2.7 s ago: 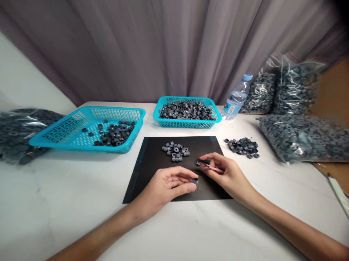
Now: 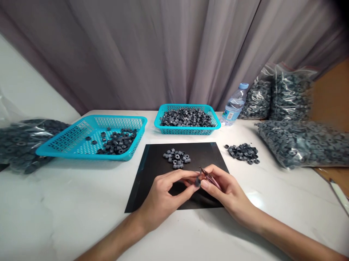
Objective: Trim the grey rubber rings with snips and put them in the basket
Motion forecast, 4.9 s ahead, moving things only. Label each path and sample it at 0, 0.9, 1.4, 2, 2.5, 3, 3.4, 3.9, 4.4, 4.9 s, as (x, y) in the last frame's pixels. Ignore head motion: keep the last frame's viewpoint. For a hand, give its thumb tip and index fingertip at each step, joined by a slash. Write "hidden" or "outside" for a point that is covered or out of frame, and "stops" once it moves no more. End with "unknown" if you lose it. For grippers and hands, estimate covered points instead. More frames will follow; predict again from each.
small pink-handled snips: (210, 178) (211, 180) (209, 178) (209, 179) (216, 164) (214, 165) (214, 166) (215, 171) (210, 174) (209, 175)
grey rubber ring: (197, 183) (196, 182) (197, 184) (198, 188) (199, 188) (195, 179) (192, 174) (145, 134) (145, 134) hidden
left hand: (197, 186)/(200, 177) (199, 186)/(199, 199) (196, 190)/(201, 183) (195, 191)/(197, 190) (195, 191)/(202, 179) (192, 175)/(201, 178) (186, 171)/(195, 174) (112, 129)/(114, 123) (149, 141)/(153, 140) (153, 137)/(155, 140)
right hand: (203, 182)/(202, 184) (202, 182)/(204, 186) (203, 181)/(204, 188) (201, 183)/(206, 190) (208, 167)/(211, 182) (208, 168)/(209, 179) (207, 169)/(212, 178) (206, 171)/(207, 178) (203, 175)/(206, 183) (202, 175)/(205, 183)

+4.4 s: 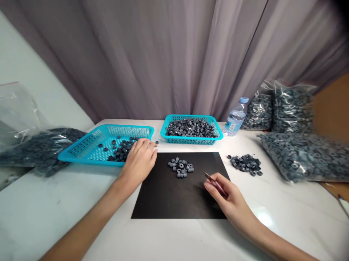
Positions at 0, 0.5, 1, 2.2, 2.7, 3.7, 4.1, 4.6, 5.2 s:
turquoise plastic basket, partly filled: (110, 145) (110, 145) (110, 145) (119, 147) (123, 154) (119, 158) (122, 155) stops
left hand: (158, 149)/(161, 148) (160, 144)/(162, 147) (138, 140)/(140, 135) (141, 158)/(142, 161) (145, 167)/(151, 161) (149, 171)/(152, 160) (160, 167)/(162, 163) (171, 170)/(175, 166) (173, 175)/(176, 177)
right hand: (207, 183)/(210, 192) (206, 184)/(209, 192) (206, 185)/(208, 193) (206, 183)/(205, 194) stops

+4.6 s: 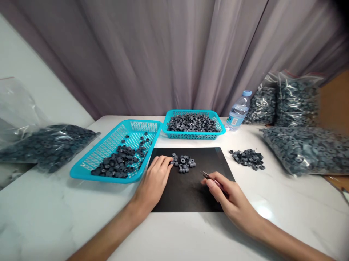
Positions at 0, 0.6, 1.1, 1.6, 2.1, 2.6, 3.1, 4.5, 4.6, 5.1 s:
grey rubber ring: (172, 163) (173, 168) (192, 184) (194, 184) (193, 179) (190, 173) (188, 171) hidden hidden hidden
grey rubber ring: hidden hidden hidden hidden hidden hidden hidden (178, 166) (181, 170) (183, 174)
left hand: (172, 165)/(175, 162) (174, 170)/(176, 172) (194, 189)/(193, 178) (194, 190)/(194, 180) (193, 180)/(196, 176) (189, 175)/(193, 169) (186, 174)/(190, 167) (179, 168)/(174, 169) (183, 173)/(178, 170) (186, 177)/(184, 174)

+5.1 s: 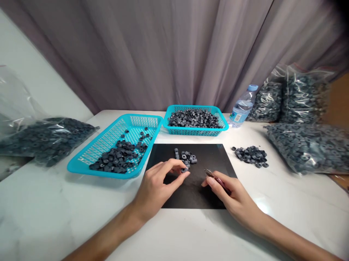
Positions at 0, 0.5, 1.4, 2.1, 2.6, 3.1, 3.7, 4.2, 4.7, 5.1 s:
grey rubber ring: (184, 170) (189, 173) (191, 174) (193, 179) (186, 169) (184, 168) (184, 170) hidden hidden hidden
left hand: (186, 173)/(185, 169) (191, 168)/(192, 170) (189, 169)/(198, 171) (195, 182)/(203, 175) (184, 168)/(196, 167) (182, 164)/(191, 169) (185, 164)/(191, 173) (130, 139)/(134, 131) (163, 156)/(159, 149) (160, 156)/(152, 144)

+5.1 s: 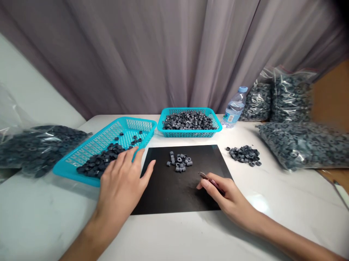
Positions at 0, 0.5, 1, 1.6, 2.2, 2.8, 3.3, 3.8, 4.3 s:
turquoise plastic basket, partly filled: (109, 151) (108, 156) stops
left hand: (155, 161)/(147, 149) (167, 168)/(160, 149) (188, 175)/(192, 158) (191, 178)/(190, 159) (184, 171)/(187, 162) (186, 178)/(193, 174) (187, 182)/(192, 182) (186, 179)/(188, 173) (183, 171)/(189, 167)

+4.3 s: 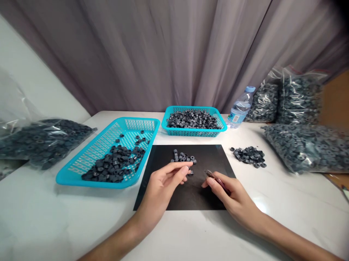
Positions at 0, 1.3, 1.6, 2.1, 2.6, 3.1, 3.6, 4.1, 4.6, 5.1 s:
left hand: (187, 168)/(193, 165) (140, 146)/(144, 146) (166, 156)/(173, 156) (188, 175)/(194, 173) (193, 171)/(196, 166) (195, 173)/(195, 171) (192, 170)/(198, 170) (194, 172)/(199, 172) (186, 165)/(196, 170) (123, 135)/(139, 127)

